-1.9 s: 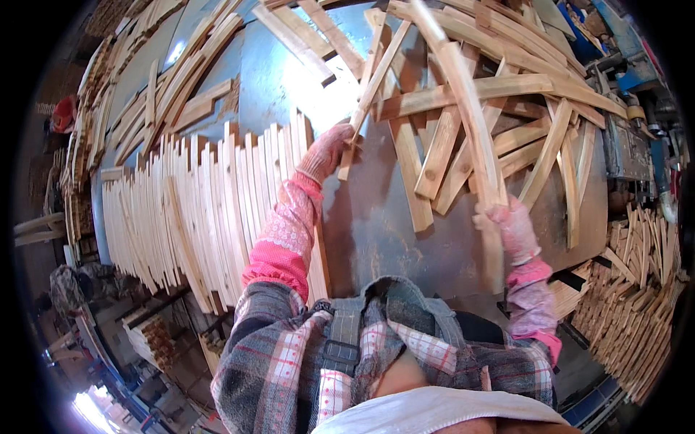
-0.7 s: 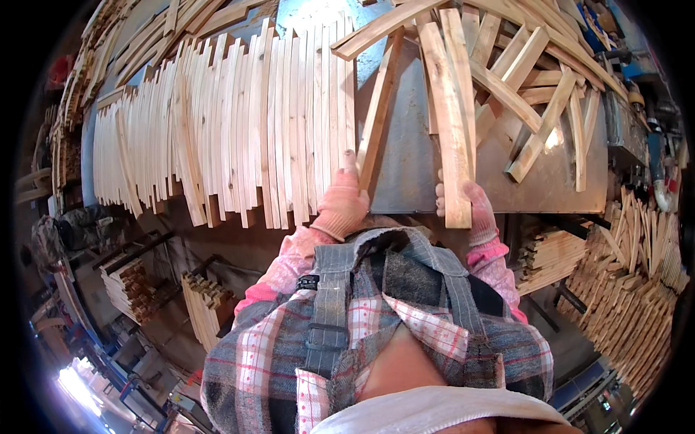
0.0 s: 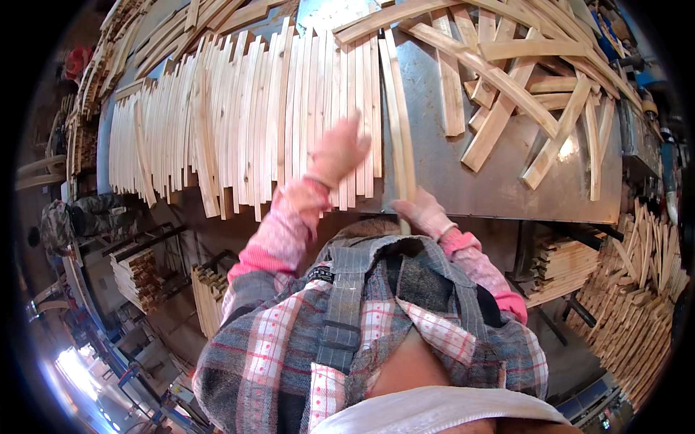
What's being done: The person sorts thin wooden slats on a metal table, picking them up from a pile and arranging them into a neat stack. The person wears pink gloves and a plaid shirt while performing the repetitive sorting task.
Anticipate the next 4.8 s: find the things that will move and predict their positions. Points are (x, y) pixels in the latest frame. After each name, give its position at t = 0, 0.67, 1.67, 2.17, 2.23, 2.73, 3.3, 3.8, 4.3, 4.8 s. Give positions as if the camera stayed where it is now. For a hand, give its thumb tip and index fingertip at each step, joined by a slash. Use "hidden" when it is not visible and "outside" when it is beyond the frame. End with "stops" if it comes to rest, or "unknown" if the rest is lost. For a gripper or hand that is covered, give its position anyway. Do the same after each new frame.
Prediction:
curved wooden slat: (396, 15) (398, 14) outside (599, 187) (595, 211) (580, 261) (545, 250) (556, 285) hidden hidden
curved wooden slat: (403, 119) (413, 120) (533, 81) (579, 292) (574, 294) (556, 293) (582, 297) hidden hidden hidden
pale wooden slat: (393, 119) (381, 134) hidden hidden hidden hidden hidden hidden hidden hidden
pale wooden slat: hidden hidden hidden hidden hidden hidden hidden hidden (497, 89) (508, 73)
left hand: (367, 136)/(355, 113) (364, 48)/(352, 37) (209, 87)/(252, 65) (478, 156)/(485, 141) (508, 179)/(509, 166) (560, 247)/(544, 230) (584, 260)/(580, 238) (555, 226)/(556, 202) (416, 151)/(386, 123) (429, 135)/(412, 109)
right hand: (396, 206)/(406, 199) (433, 213)/(418, 212) (516, 188)/(508, 172) (549, 295)/(547, 293) (545, 298)/(542, 297) (529, 298)/(524, 298) (560, 297)/(574, 290) (550, 283)/(542, 288) (584, 224)/(590, 220) (539, 102)/(540, 87)

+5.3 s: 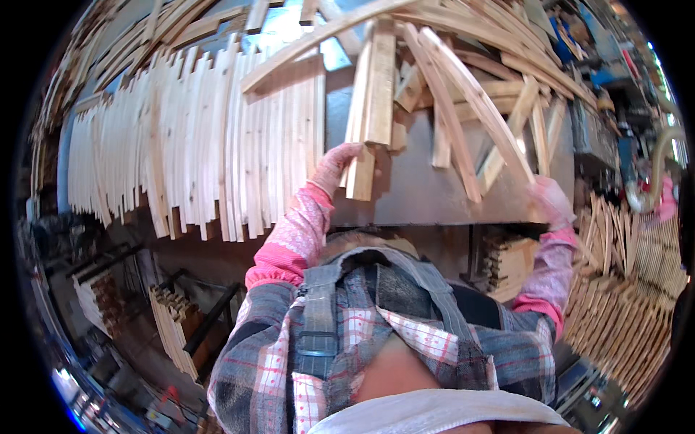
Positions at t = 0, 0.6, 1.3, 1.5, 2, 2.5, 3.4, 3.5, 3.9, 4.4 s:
bunch of wooden slats: (367, 109) (335, 113) (329, 118) (336, 115) (328, 141) (338, 91) (302, 113) (321, 107) stops
pale wooden slat: (483, 103) (469, 132) (341, 118) (350, 115) (344, 140) (351, 91) (317, 107) (333, 103) stops
curved wooden slat: hidden (379, 77) (379, 77) (370, 56) (400, 133) (410, 136) (411, 96) hidden hidden hidden
left hand: (352, 148)/(364, 150) (356, 169)/(350, 157) (359, 198)/(315, 176) (364, 196)/(321, 165) (355, 225)/(317, 197) (357, 166)/(322, 140) (336, 182)/(325, 158) (340, 190)/(326, 163) (343, 190)/(331, 166) (302, 203)/(289, 173)
right hand: (525, 185)/(516, 176) (488, 185)/(466, 177) (366, 177)/(367, 157) (394, 115)/(407, 87) (439, 184)/(411, 174) (445, 188)/(420, 177) outside (406, 65)/(412, 72) (327, 139)/(341, 148) (288, 156)/(305, 162)

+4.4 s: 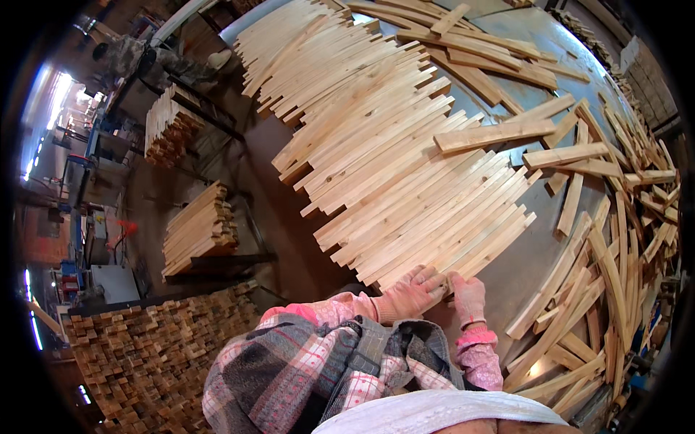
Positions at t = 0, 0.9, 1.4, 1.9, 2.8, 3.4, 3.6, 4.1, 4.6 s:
long curved wooden slat: (494, 135) (494, 135) (457, 76) (452, 107) (447, 185) (448, 185) (462, 189) (443, 200) (432, 175)
brownish wooden slat: hidden hidden (525, 156) (516, 166) (432, 177) (432, 177) (432, 177) (442, 167) (424, 165)
flat wooden slat: hidden hidden hidden hidden (487, 215) (675, 178) hidden hidden hidden
left hand: (424, 310)/(444, 286) (383, 170)/(387, 141) (397, 81)/(397, 69) (404, 151)/(423, 156) (387, 244)/(382, 231) (394, 246)/(390, 240) (408, 258)/(405, 247) (395, 214)/(413, 199) (408, 193)/(418, 165)
right hand: (451, 271)/(454, 285) (424, 205)/(425, 214) (528, 206)/(555, 191) (523, 202)/(522, 201) (474, 247)/(474, 249) (645, 191)/(653, 198) (477, 211)/(491, 212) (423, 217)/(433, 221) (543, 244)/(556, 234)

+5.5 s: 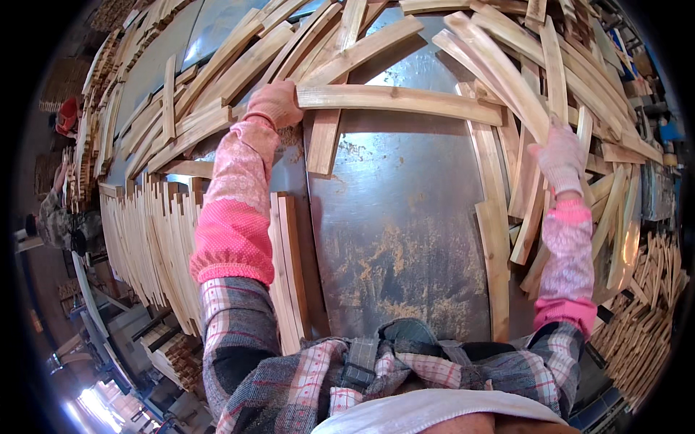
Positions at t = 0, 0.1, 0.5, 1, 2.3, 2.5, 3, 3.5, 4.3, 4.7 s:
pale wooden slat: (358, 52) (357, 52) (337, 171) (380, 279) (296, 283) hidden hidden hidden hidden hidden
curved wooden slat: (400, 100) (400, 104) (395, 177) (397, 271) (308, 282) hidden hidden hidden hidden hidden
pair of wooden slats: (494, 76) (492, 78) (492, 188) (410, 288) (317, 296) (317, 296) hidden hidden hidden hidden
tan wooden slat: (494, 271) (494, 271) (494, 271) (494, 271) (490, 256) (471, 286) (329, 259) (329, 259) hidden hidden
flat wooden slat: hidden hidden hidden hidden hidden (339, 76) (339, 76) (339, 76) (351, 188) (358, 239)
pale wooden slat: hidden hidden hidden hidden (450, 372) (450, 372) (450, 372) (435, 117) (409, 109) (409, 109)
narrow wooden slat: hidden hidden hidden hidden hidden hidden hidden hidden (487, 130) (486, 160)
left hand: (298, 111)/(292, 96) (296, 110)/(289, 99) (331, 234)/(312, 222) (406, 353)/(400, 347) (337, 331)/(311, 314) (338, 331)/(311, 311) (345, 307)/(323, 279) (311, 145)/(290, 131) (345, 251)/(351, 222) (369, 309)/(346, 288)
right hand: (535, 150)/(553, 125) (537, 147)/(552, 118) (476, 231)/(481, 204) (415, 300)/(417, 281) (473, 292)/(502, 269) (462, 304)/(483, 281) (360, 255)/(365, 255) (429, 87)/(429, 89) (481, 195)/(504, 162) (472, 201)/(505, 167)

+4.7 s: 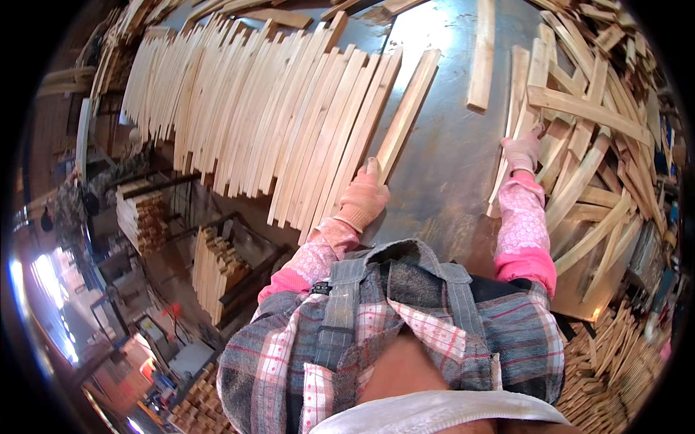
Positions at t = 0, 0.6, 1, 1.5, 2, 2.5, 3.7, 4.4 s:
flat wooden slat: (404, 117) (389, 118) (389, 118) hidden hidden hidden hidden hidden
pale wooden slat: (482, 54) (482, 54) (482, 54) (484, 43) (399, 136) (394, 111) hidden hidden
narrow wooden slat: (530, 109) (393, 131) (401, 119) (401, 119) hidden hidden hidden hidden
flat wooden slat: hidden (523, 90) (525, 91) (500, 41) (409, 139) (407, 119) hidden hidden
long wooden slat: hidden hidden (575, 67) (575, 67) (575, 67) (485, 61) (433, 115) (438, 110)
knotted wooden slat: hidden hidden hidden hidden (577, 112) (577, 112) (577, 112) (530, 33)
left hand: (384, 185)/(371, 158) (381, 164)/(370, 133) (384, 168)/(375, 134) (383, 168)/(373, 135) (407, 160)/(392, 119) (406, 161)/(393, 123) (424, 149)/(422, 110) (399, 68)/(390, 38)
right hand: (506, 139)/(540, 128) (393, 150)/(403, 145) (494, 102)/(524, 105) (475, 79)/(494, 76) (379, 212)/(388, 196) (504, 132)/(522, 121) (407, 196)/(413, 196) (513, 54)/(511, 58)

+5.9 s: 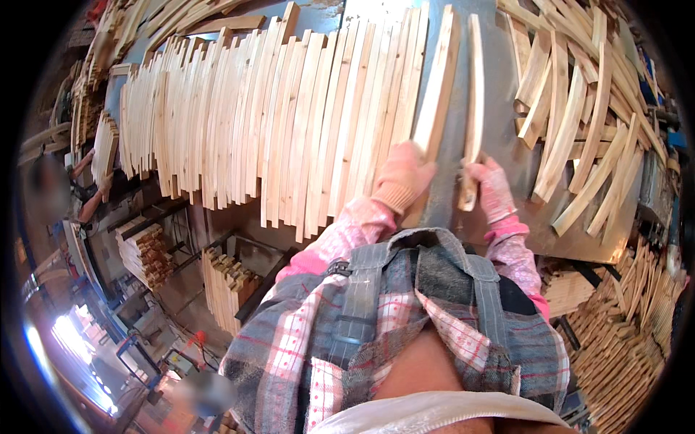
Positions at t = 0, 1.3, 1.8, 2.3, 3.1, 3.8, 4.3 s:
knotted wooden slat: (474, 109) (424, 112) (422, 121) (414, 117) hidden hidden hidden
tan wooden slat: (437, 92) (227, 100) hidden hidden hidden hidden hidden
curved wooden slat: hidden hidden (573, 99) (562, 75) (471, 33) outside (456, 132)
left hand: (431, 164)/(412, 151) (259, 144)/(263, 144) (359, 80)/(342, 53) (420, 105)/(411, 75) (424, 111)/(415, 81) (446, 109)/(432, 73) (448, 108)/(429, 81)
right hand: (475, 163)/(469, 155) (420, 126)/(429, 129) (408, 142)/(418, 135) (566, 128)/(578, 114) (475, 50)/(479, 48) (493, 32)/(519, 22) (448, 168)/(450, 146)

